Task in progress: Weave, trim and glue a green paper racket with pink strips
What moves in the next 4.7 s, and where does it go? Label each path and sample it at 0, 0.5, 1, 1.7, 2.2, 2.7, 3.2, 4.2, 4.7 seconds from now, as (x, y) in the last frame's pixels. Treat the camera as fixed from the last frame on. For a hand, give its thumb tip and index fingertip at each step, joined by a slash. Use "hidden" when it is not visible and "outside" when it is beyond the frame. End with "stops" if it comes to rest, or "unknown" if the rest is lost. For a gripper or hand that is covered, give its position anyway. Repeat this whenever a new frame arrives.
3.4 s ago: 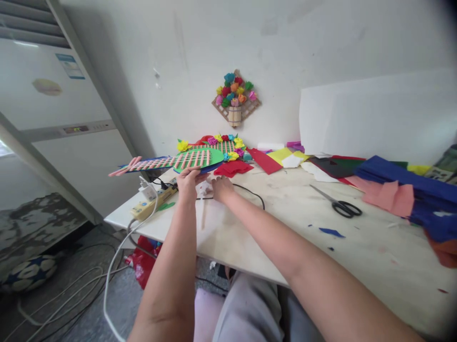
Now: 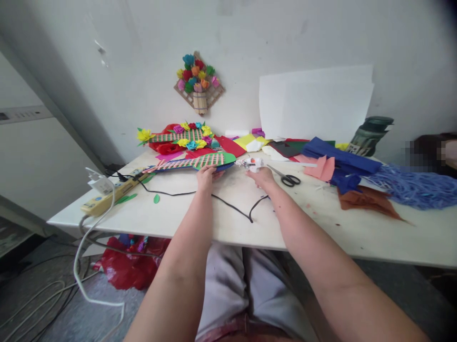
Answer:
green paper racket with pink strips: (200, 161) (200, 163) (203, 157) (214, 153) (214, 152) (211, 150) (210, 149) (207, 144) (210, 143)
white hot glue gun: (253, 163) (258, 161) (257, 159) (262, 155) (260, 153) (258, 154) (255, 155) (252, 157) (264, 160)
left hand: (216, 169)/(216, 165) (215, 169)/(215, 165) (220, 168)/(220, 165) (229, 169)/(228, 166) (229, 170)/(229, 166) (230, 169)/(230, 166) (230, 168)/(231, 166) (233, 164)/(228, 162) (235, 165)/(230, 162)
right hand: (245, 172)/(250, 175) (247, 167)/(252, 171) (243, 165)/(247, 167) (247, 162)/(252, 161) (248, 162)/(252, 159) (245, 159)/(249, 158) (242, 162)/(246, 158) (239, 160)/(243, 157) (253, 156)/(255, 160)

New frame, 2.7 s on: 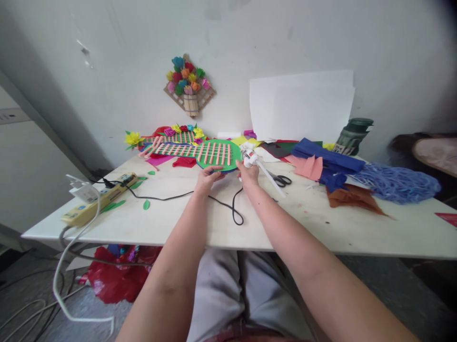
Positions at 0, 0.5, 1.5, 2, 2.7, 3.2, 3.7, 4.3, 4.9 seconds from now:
green paper racket with pink strips: (202, 153) (202, 152) (198, 147) (201, 145) (204, 147) (203, 146) (213, 145) (205, 157) (204, 157)
white hot glue gun: (249, 156) (247, 156) (243, 159) (256, 161) (258, 160) (252, 162) (264, 162) (259, 161) (257, 161)
right hand: (237, 161)/(241, 160) (235, 164)/(238, 160) (231, 162)/(235, 159) (244, 157)/(247, 162) (247, 157)/(246, 160) (234, 163)/(239, 164) (244, 162)/(251, 162) (243, 164)/(249, 162) (241, 162)/(247, 161)

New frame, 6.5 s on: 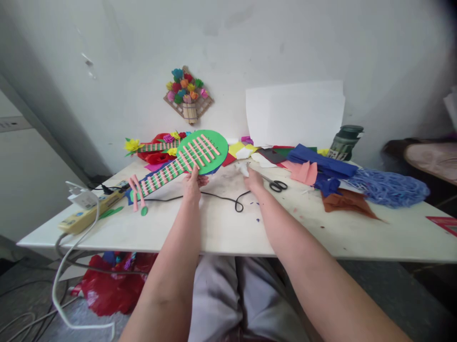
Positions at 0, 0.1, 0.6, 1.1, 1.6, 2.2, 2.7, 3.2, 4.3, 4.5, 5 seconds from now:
green paper racket with pink strips: (186, 161) (187, 162) (194, 165) (196, 166) (202, 166) (208, 165) (211, 169) (213, 169) (209, 174) stops
black-handled scissors: (275, 184) (275, 184) (275, 184) (266, 187) (264, 174) (258, 187) (255, 188) (257, 188) (257, 187) (246, 172) (243, 173)
left hand: (197, 166)/(201, 172) (198, 166)/(202, 173) (204, 168)/(206, 175) (204, 169)/(206, 176) (208, 169)/(210, 177) (213, 171)/(214, 180) (210, 172)/(204, 178) (219, 185)/(218, 176) (216, 184)/(217, 177) stops
right hand: (244, 176)/(245, 169) (244, 176)/(244, 171) (263, 176)/(263, 175) (263, 180)/(261, 177) (262, 172)/(259, 166) (243, 170)/(247, 171) (241, 172)/(248, 172) (245, 173)/(248, 173) (239, 170)/(243, 168) (234, 177)/(236, 174) (233, 178)/(233, 176)

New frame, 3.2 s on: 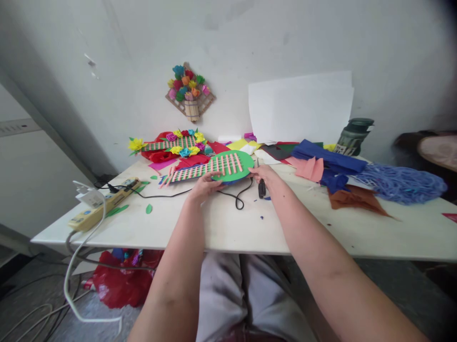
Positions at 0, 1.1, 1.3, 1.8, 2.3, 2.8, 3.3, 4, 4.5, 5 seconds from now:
green paper racket with pink strips: (216, 167) (212, 171) (211, 171) (210, 171) (209, 170) (212, 170) (211, 170) (210, 171) stops
black-handled scissors: (261, 185) (261, 184) (250, 170) (246, 170) (244, 169) (254, 170) (264, 171) hidden hidden (265, 171)
right hand: (248, 170)/(252, 171) (243, 167)/(246, 165) (237, 174)/(239, 171) (236, 175)/(236, 173) (236, 172)/(238, 171) (235, 177)/(236, 177) (235, 175)/(238, 176) (235, 169)/(236, 168) (238, 172)/(240, 171) (235, 179)/(238, 179)

